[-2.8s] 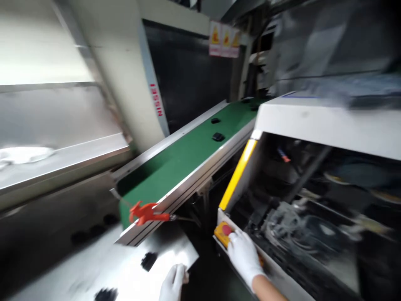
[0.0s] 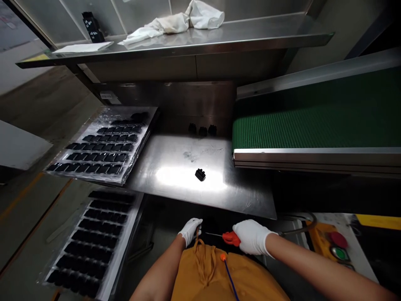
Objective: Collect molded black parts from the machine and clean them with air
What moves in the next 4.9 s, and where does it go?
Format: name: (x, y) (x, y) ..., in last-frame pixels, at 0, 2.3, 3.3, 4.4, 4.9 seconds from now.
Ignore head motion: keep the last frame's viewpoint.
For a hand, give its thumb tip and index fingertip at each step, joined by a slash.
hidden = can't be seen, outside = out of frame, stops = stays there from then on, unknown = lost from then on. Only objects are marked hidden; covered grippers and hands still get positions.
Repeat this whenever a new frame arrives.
orange air blow gun: (232, 238) (234, 229) (241, 225) (240, 237) (242, 233)
black molded plastic part: (199, 228) hidden (207, 220) (205, 228) (200, 225)
right hand: (243, 243)/(240, 240) (240, 237)/(242, 233) (255, 236)/(249, 231) (254, 243)/(247, 238) (255, 241)/(249, 236)

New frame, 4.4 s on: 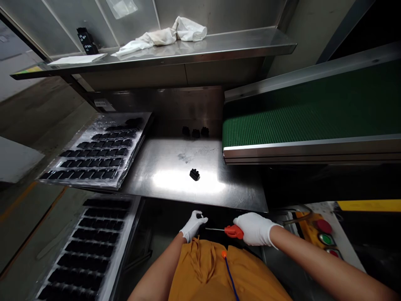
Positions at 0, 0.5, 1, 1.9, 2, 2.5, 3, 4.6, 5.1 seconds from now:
orange air blow gun: (234, 232) (236, 228) (234, 228) (299, 141) (293, 143) stops
black molded plastic part: (202, 227) (196, 224) (199, 217) (220, 213) (222, 216) (226, 209) (242, 218) (272, 263) (246, 265)
left hand: (207, 220)/(202, 213) (200, 214)/(199, 212) (202, 208)/(200, 210) (204, 192)/(223, 192) (209, 198)/(224, 194) (216, 206)/(213, 186) (228, 217)/(240, 209) (308, 287)/(271, 236) (265, 276)/(250, 244)
right hand: (247, 236)/(241, 232) (248, 234)/(243, 230) (239, 232)/(239, 229) (285, 149)/(308, 132) (283, 151)/(307, 131) (246, 220)/(245, 211) (256, 236)/(250, 227) unknown

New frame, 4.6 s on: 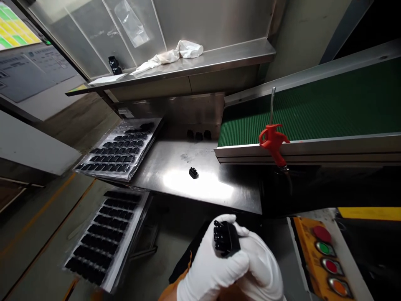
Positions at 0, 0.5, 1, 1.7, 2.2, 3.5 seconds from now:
black molded plastic part: (226, 238) (206, 239) (135, 217) (110, 205) (116, 202) (134, 206)
left hand: (246, 256)/(233, 220) (219, 248)/(211, 222) (131, 233)/(143, 213) (111, 201)/(116, 206) (122, 192)/(124, 193) (136, 197)/(137, 202)

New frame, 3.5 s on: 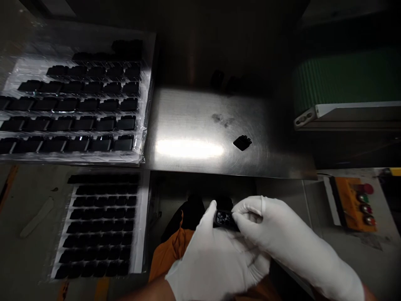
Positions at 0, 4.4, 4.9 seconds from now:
orange air blow gun: hidden outside (350, 165)
black molded plastic part: (242, 142) (354, 164) (270, 165)
right hand: (242, 215)/(238, 228) outside unknown

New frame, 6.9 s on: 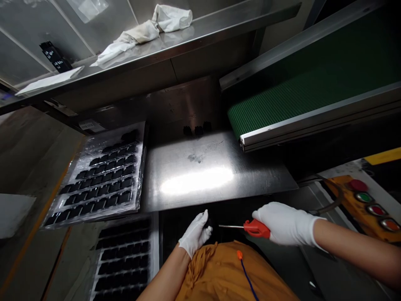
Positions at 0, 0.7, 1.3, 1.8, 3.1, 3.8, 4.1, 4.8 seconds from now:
orange air blow gun: (256, 228) (254, 227) (255, 229) (255, 221) (253, 226) (251, 219) (252, 217) (253, 211)
black molded plastic part: (210, 225) (211, 224) (209, 221) (211, 220) (202, 219) (200, 209) (199, 205) (204, 202)
right hand: (267, 230)/(265, 230) (265, 229)/(265, 229) (267, 228)/(265, 229) (266, 224)/(265, 224) (263, 224)/(260, 225) (261, 218)/(252, 217) (261, 216)/(253, 214) (260, 210)/(244, 200)

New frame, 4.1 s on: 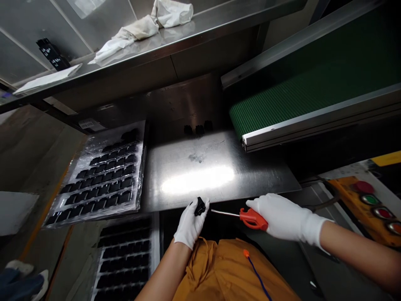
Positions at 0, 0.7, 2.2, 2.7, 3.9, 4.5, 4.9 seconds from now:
orange air blow gun: (253, 219) (254, 213) (263, 209) (262, 210) (261, 217) (356, 95) (297, 121)
black molded plastic part: (200, 207) (205, 203) (205, 193) (205, 193) (202, 195) (211, 193) (204, 202)
left hand: (197, 201)/(196, 199) (207, 199)/(202, 191) (198, 185)/(214, 187) (217, 198)/(213, 188) (201, 187)/(200, 185) (201, 179)/(213, 180) (185, 183)/(212, 185)
right hand: (263, 218)/(254, 216) (262, 213)/(245, 202) (268, 208)/(250, 198) (269, 210)/(251, 201) (267, 215)/(259, 213) (319, 105)/(327, 95) (282, 131)/(299, 122)

